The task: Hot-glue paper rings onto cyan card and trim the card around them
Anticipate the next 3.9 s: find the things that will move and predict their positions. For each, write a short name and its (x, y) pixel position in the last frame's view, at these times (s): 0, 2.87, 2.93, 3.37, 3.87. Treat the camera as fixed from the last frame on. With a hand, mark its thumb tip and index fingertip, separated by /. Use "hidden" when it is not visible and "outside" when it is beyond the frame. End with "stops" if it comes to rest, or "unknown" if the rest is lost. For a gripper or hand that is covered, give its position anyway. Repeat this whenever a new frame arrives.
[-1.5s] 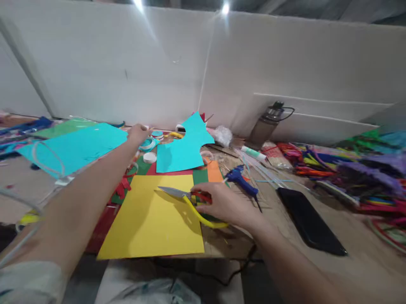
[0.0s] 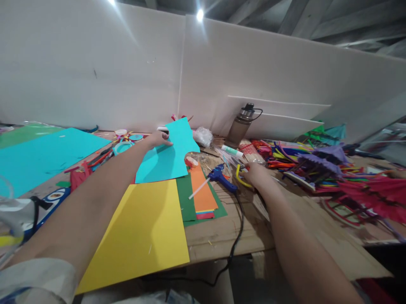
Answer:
cyan card with curved cutouts: hidden (175, 166) (168, 180) (141, 167) (138, 145)
right hand: (242, 174)/(244, 168) (214, 163)/(214, 153) (211, 167)/(211, 157) (212, 147)/(197, 160) (192, 164)/(193, 161)

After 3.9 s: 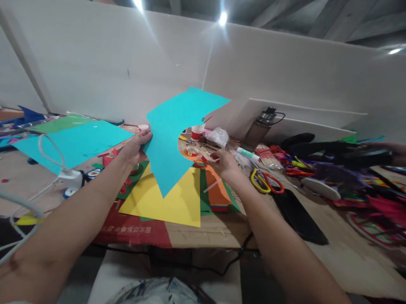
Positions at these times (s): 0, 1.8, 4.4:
cyan card with curved cutouts: (173, 131) (125, 78) (166, 125)
left hand: (155, 133)/(157, 131) (109, 109)/(121, 111) (147, 125)/(146, 124)

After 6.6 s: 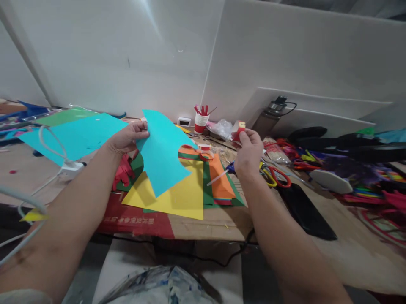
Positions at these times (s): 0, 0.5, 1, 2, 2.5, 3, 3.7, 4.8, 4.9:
cyan card with curved cutouts: (162, 150) (160, 125) (158, 101) (135, 94) (141, 98) (161, 124) (176, 142) (171, 153) (169, 151)
red patterned paper ring: (239, 133) hidden hidden (188, 167) (188, 167) (192, 160) (199, 151) (187, 173) (186, 173)
right hand: (239, 131)/(239, 132) (204, 159)/(199, 158) unknown

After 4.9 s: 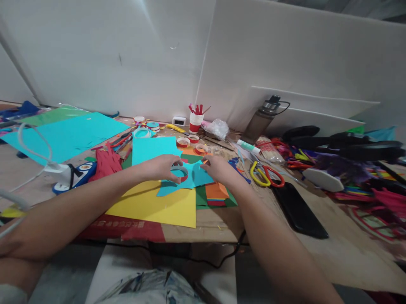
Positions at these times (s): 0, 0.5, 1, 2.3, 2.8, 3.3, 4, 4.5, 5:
cyan card with curved cutouts: (160, 152) (143, 156) stops
red patterned paper ring: (179, 174) (185, 172) (186, 173) (185, 176) (185, 176) (185, 175) (185, 175) (184, 163) (183, 158)
left hand: (180, 182)/(182, 167) (187, 183)/(189, 164) (176, 147)/(174, 155) (158, 136)/(159, 143) (173, 158)/(169, 164) (179, 166)/(178, 168) (180, 170)/(178, 170) (176, 165)/(181, 160) (180, 153)/(176, 159)
right hand: (201, 166)/(200, 164) (196, 164)/(193, 164) (189, 170)/(187, 162) (188, 182)/(183, 163) (190, 174)/(187, 162) (187, 182)/(182, 164) (195, 173)/(190, 164) (192, 170)/(193, 170) (190, 168)/(189, 158)

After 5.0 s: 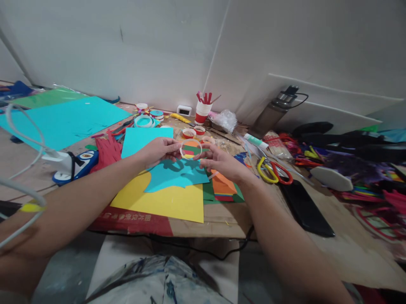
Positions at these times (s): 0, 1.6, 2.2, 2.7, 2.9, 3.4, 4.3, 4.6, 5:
red patterned paper ring: (191, 150) (192, 167) (190, 168) (190, 168) (190, 168) (190, 168) (193, 171) stops
red patterned paper ring: (188, 133) (188, 133) (188, 133) (181, 136) (177, 139) (166, 162) (169, 171) stops
left hand: (189, 144)/(182, 151) (191, 173)/(195, 160) (175, 133)/(174, 138) (171, 128)/(170, 129) (174, 134)/(173, 125) (168, 157)/(167, 155) (166, 181)/(176, 165) stops
right hand: (198, 161)/(196, 150) (202, 168)/(197, 159) (207, 137)/(205, 137) unknown

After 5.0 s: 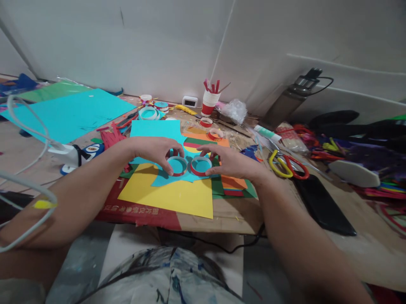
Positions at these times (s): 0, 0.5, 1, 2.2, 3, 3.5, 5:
left hand: (174, 175)/(182, 159) (177, 167)/(181, 156) (198, 161)/(200, 152) (194, 157)/(191, 155) (196, 150)/(196, 149) (195, 174)/(208, 156) (201, 173)/(202, 155)
right hand: (204, 173)/(194, 150) (203, 173)/(194, 150) (219, 144)/(215, 141) (233, 168)/(225, 172) (238, 144)/(233, 143) (217, 156)/(215, 157) unknown

